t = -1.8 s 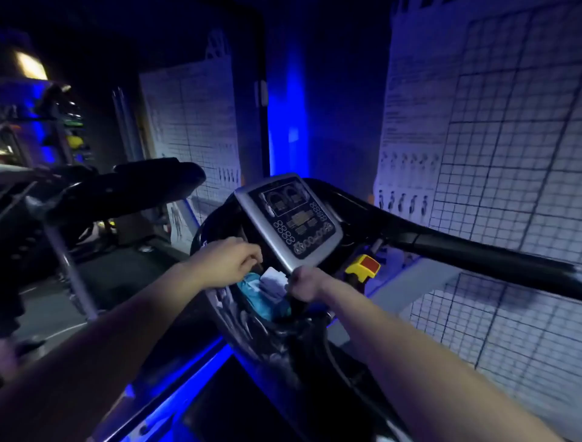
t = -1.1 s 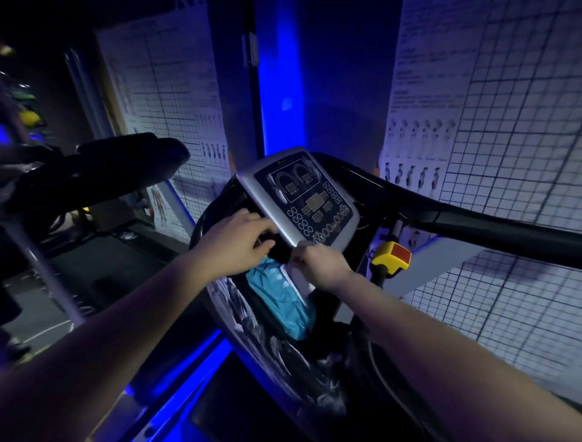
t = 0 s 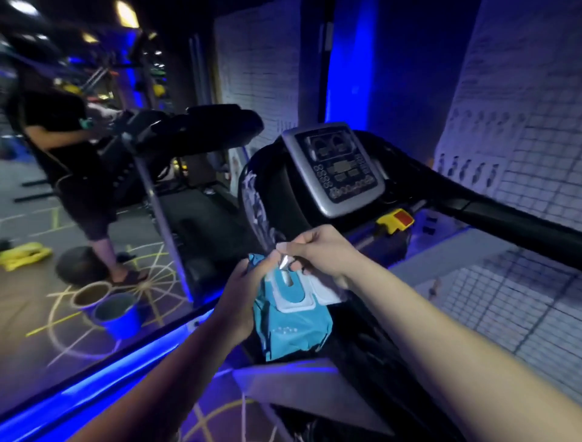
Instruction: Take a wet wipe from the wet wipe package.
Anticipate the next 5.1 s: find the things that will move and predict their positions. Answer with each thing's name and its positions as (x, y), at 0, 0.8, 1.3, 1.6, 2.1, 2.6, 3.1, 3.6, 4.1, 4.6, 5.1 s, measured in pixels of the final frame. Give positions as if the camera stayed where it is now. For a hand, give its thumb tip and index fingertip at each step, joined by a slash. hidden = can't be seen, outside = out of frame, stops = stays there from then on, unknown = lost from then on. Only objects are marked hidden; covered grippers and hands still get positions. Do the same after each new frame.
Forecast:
teal wet wipe package: (291, 310) (205, 345) (203, 343) (206, 338) (214, 344) (204, 331) (198, 331) (168, 364) (169, 357) (163, 354) (167, 346)
white wet wipe: hidden hidden hidden hidden (209, 318) (211, 317) (226, 323) (232, 328) (212, 310) (205, 304) (214, 312)
left hand: (284, 259)/(291, 266) (200, 304)/(210, 309) (214, 308)/(218, 308) (215, 305)/(219, 304) (214, 315)/(218, 309) (206, 296)/(205, 291) (199, 298)/(202, 296) (144, 332)/(197, 326) (175, 335)/(171, 328) (131, 347)/(173, 333) (159, 333)/(181, 317)
right hand: (279, 247)/(285, 258) (204, 326)/(196, 325) (213, 330)/(208, 329) (217, 328)/(214, 327) (221, 306)/(220, 312) (201, 317)/(205, 318) (242, 301)/(242, 322) (243, 307)/(244, 303) (225, 313)/(221, 308) (192, 309)/(207, 309) (234, 304)/(233, 309)

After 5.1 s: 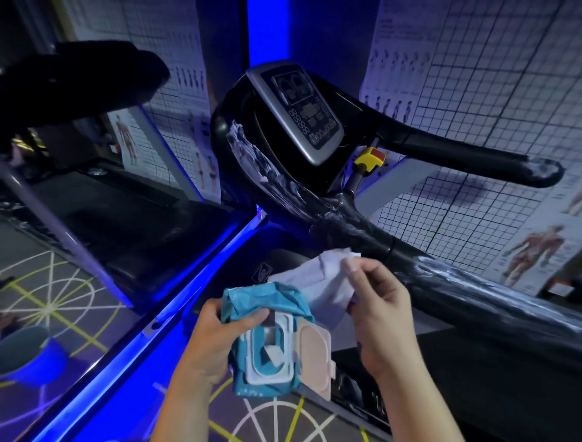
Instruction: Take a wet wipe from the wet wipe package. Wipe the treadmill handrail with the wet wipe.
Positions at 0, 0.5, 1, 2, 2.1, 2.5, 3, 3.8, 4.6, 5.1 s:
teal wet wipe package: (267, 341) (245, 319) (253, 323) (230, 312) (224, 315) (232, 300) (207, 236) (181, 198) (193, 198) (197, 214)
white wet wipe: (320, 281) (359, 307) (331, 276) (296, 328) (305, 327) (294, 257) (290, 187) (272, 92) (233, 127) (234, 119)
left hand: (283, 326)/(270, 304) (233, 292)/(234, 280) (250, 286)/(243, 279) (235, 298)/(229, 299) (225, 299)/(221, 299) (225, 276)/(231, 277) (206, 211)/(196, 219) (173, 176)/(172, 183) (188, 182)/(186, 186) (195, 194)/(189, 201)
right hand: (349, 264)/(342, 270) (394, 269)/(388, 260) (335, 260)/(331, 277) (292, 302)/(290, 307) (297, 306)/(297, 313) (295, 219)/(281, 220) (297, 166)/(291, 159) (278, 76)/(266, 84) (242, 132)/(225, 128) (239, 120)/(231, 118)

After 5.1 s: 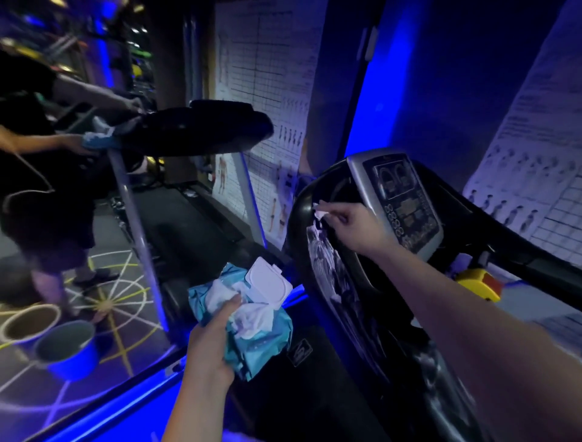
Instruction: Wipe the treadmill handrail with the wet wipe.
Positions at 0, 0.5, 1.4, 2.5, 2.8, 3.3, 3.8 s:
teal wet wipe package: (245, 318) (280, 355) (255, 354) (249, 362) (257, 361) (251, 363) (249, 356)
white wet wipe: (320, 213) (335, 227) (315, 229) (332, 265) (333, 266) (333, 268) (368, 251)
left hand: (249, 297)/(242, 293) (271, 336)/(269, 331) (245, 337)/(243, 331) (239, 342)/(246, 333) (248, 340)/(254, 332) (242, 343)/(249, 336) (240, 335)/(242, 327)
right hand: (327, 215)/(318, 210) (343, 228)/(334, 225) (333, 226)/(313, 216) (350, 267)/(332, 263) (353, 274)/(332, 267) (350, 277)/(330, 267) (387, 239)/(372, 225)

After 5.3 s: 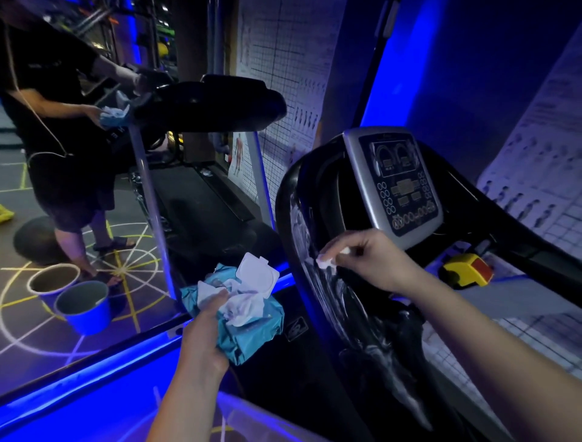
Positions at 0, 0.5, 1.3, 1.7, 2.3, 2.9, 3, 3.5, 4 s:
teal wet wipe package: (238, 311) (233, 312) (230, 302) (227, 304) (220, 301) (226, 308) (223, 307) (232, 299) (228, 291)
white wet wipe: (328, 261) (331, 241) (305, 202) (303, 204) (294, 234) (283, 207) (286, 216) (290, 185) (299, 251)
left hand: (235, 291)/(242, 291) (229, 290)/(232, 290) (222, 282)/(225, 280) (217, 286)/(220, 286) (211, 283)/(210, 283) (216, 285)/(217, 287) (212, 283)/(213, 284) (225, 280)/(230, 280) (217, 272)/(224, 275)
right hand: (332, 259)/(323, 257) (337, 246)/(333, 239) (313, 205)/(305, 201) (312, 198)/(308, 195) (294, 236)/(303, 240) (291, 203)/(292, 208) (300, 219)/(299, 222) (300, 185)/(295, 183) (313, 245)/(297, 251)

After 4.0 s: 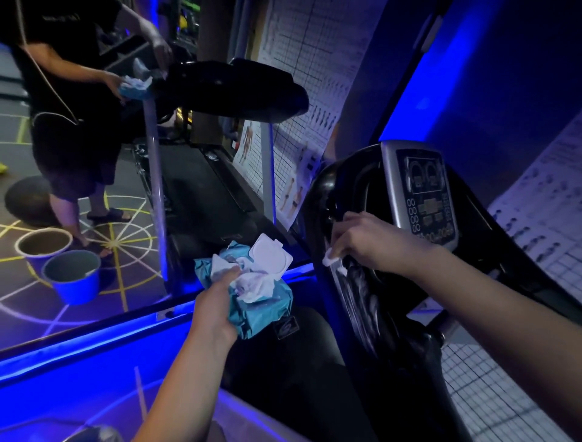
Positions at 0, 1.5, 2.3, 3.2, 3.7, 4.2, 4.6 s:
teal wet wipe package: (249, 288) (261, 305) (271, 367) (258, 328) (251, 329) (236, 318) (244, 327)
white wet wipe: (331, 259) (346, 263) (388, 258) (374, 325) (352, 304) (321, 239) (330, 291)
left hand: (242, 267)/(245, 271) (255, 285)/(256, 285) (268, 346)/(273, 342) (255, 305)/(260, 308) (251, 306)/(254, 309) (235, 297)/(236, 300) (242, 306)/(247, 306)
right hand: (346, 254)/(330, 258) (365, 262)/(348, 256) (400, 265)/(390, 252) (397, 356)/(376, 325) (366, 344)/(350, 309) (334, 254)/(327, 244) (347, 329)/(340, 315)

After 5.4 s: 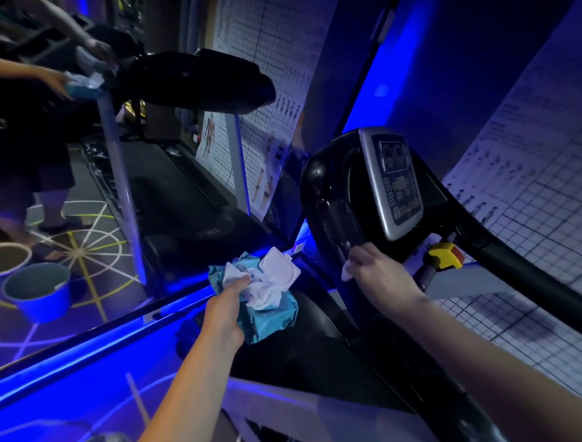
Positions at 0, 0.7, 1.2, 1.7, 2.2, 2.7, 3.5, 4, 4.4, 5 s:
teal wet wipe package: (258, 296) (256, 291) (264, 296) (275, 299) (281, 321) (295, 357) (303, 371) (289, 352) (277, 340) (270, 330)
white wet wipe: (346, 271) (344, 260) (352, 226) (360, 271) (334, 243) (378, 312) (403, 316) (380, 283) (381, 317) (332, 248)
left hand: (255, 276)/(256, 279) (254, 273)/(254, 279) (261, 277)/(261, 282) (274, 282)/(271, 284) (279, 302)/(277, 301) (293, 336)/(283, 331) (301, 357)/(290, 355) (286, 335)/(282, 333) (272, 322)/(271, 319) (264, 312)/(267, 311)
right hand: (362, 287)/(353, 284) (359, 268)/(348, 263) (363, 227)/(356, 219) (359, 271)/(362, 270) (347, 253)/(342, 251) (382, 304)/(382, 306) (412, 309)/(405, 308) (399, 286)/(387, 286) (400, 326)/(394, 312) (351, 251)/(341, 244)

